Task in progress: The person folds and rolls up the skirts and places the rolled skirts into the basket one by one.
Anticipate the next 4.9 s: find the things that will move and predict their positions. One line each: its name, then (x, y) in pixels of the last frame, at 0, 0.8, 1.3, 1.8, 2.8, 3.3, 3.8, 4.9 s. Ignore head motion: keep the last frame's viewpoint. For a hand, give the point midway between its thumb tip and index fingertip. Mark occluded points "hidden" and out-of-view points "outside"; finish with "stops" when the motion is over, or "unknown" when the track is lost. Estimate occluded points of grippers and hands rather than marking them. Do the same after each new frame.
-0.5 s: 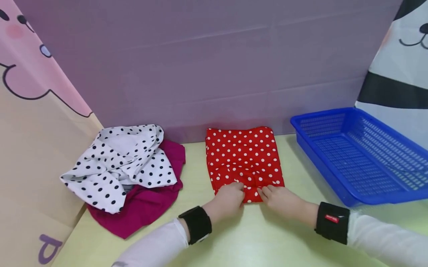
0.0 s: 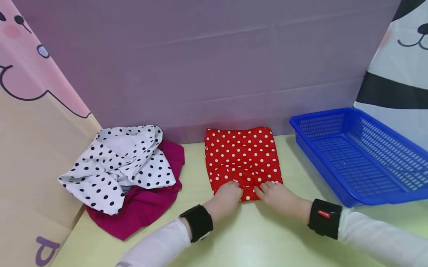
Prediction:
red skirt with white polka dots: (242, 162) (240, 161) (240, 169) (240, 169) (239, 167) (239, 167) (239, 166) (238, 173)
left hand: (241, 201) (244, 189) (244, 191) (249, 198) (246, 188) (245, 187) (243, 192) (242, 187)
right hand: (262, 195) (259, 187) (260, 189) (260, 190) (257, 193) (255, 190) (254, 188) (253, 192)

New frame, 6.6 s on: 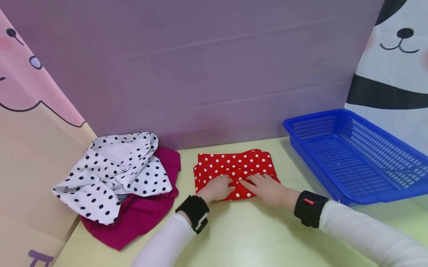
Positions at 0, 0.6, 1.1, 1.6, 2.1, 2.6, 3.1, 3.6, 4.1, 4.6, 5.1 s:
red skirt with white polka dots: (235, 175) (234, 178) (232, 180) (235, 184) stops
left hand: (235, 189) (236, 192) (237, 196) (237, 192) (237, 192) (236, 192) (235, 199) (234, 193) (234, 188) (234, 190) (235, 195)

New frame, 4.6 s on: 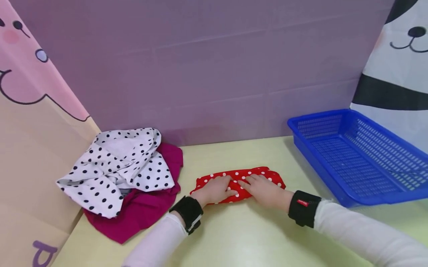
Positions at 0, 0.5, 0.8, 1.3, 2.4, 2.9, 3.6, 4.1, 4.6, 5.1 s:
left hand: (236, 188) (237, 193) (237, 193) (237, 188) (239, 188) (239, 187) (237, 189) (237, 189) (229, 182) (232, 178)
right hand: (246, 192) (247, 192) (246, 191) (249, 191) (250, 190) (249, 187) (252, 191) (251, 190) (250, 190) (239, 185)

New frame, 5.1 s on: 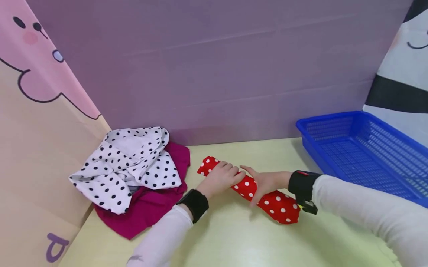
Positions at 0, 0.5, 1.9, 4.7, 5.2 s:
red skirt with white polka dots: (249, 189) (250, 188) (283, 142) hidden hidden
left hand: (238, 179) (242, 176) (282, 167) (360, 219) (360, 219)
right hand: (245, 186) (242, 183) (277, 134) unknown

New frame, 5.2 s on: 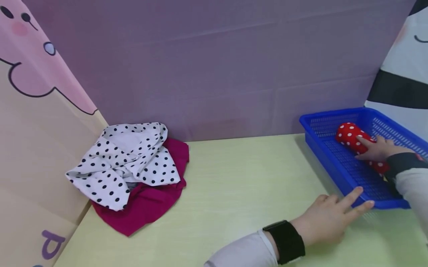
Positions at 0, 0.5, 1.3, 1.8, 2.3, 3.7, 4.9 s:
white skirt with black polka dots: (124, 162) (124, 162) (124, 162) (124, 162) (124, 163) (150, 171) (157, 180)
left hand: (361, 218) (361, 216) (223, 164) (154, 162) (143, 170) (191, 186) (152, 172)

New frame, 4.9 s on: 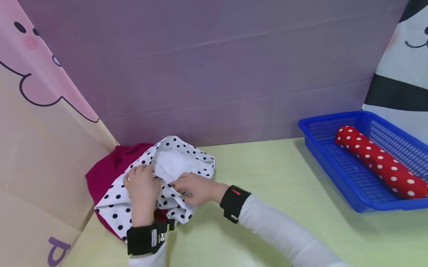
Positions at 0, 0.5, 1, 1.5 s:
white skirt with black polka dots: (159, 184) (163, 182) (180, 178) hidden
left hand: (155, 176) (154, 167) (153, 165) unknown
right hand: (187, 191) (216, 166) (233, 141) unknown

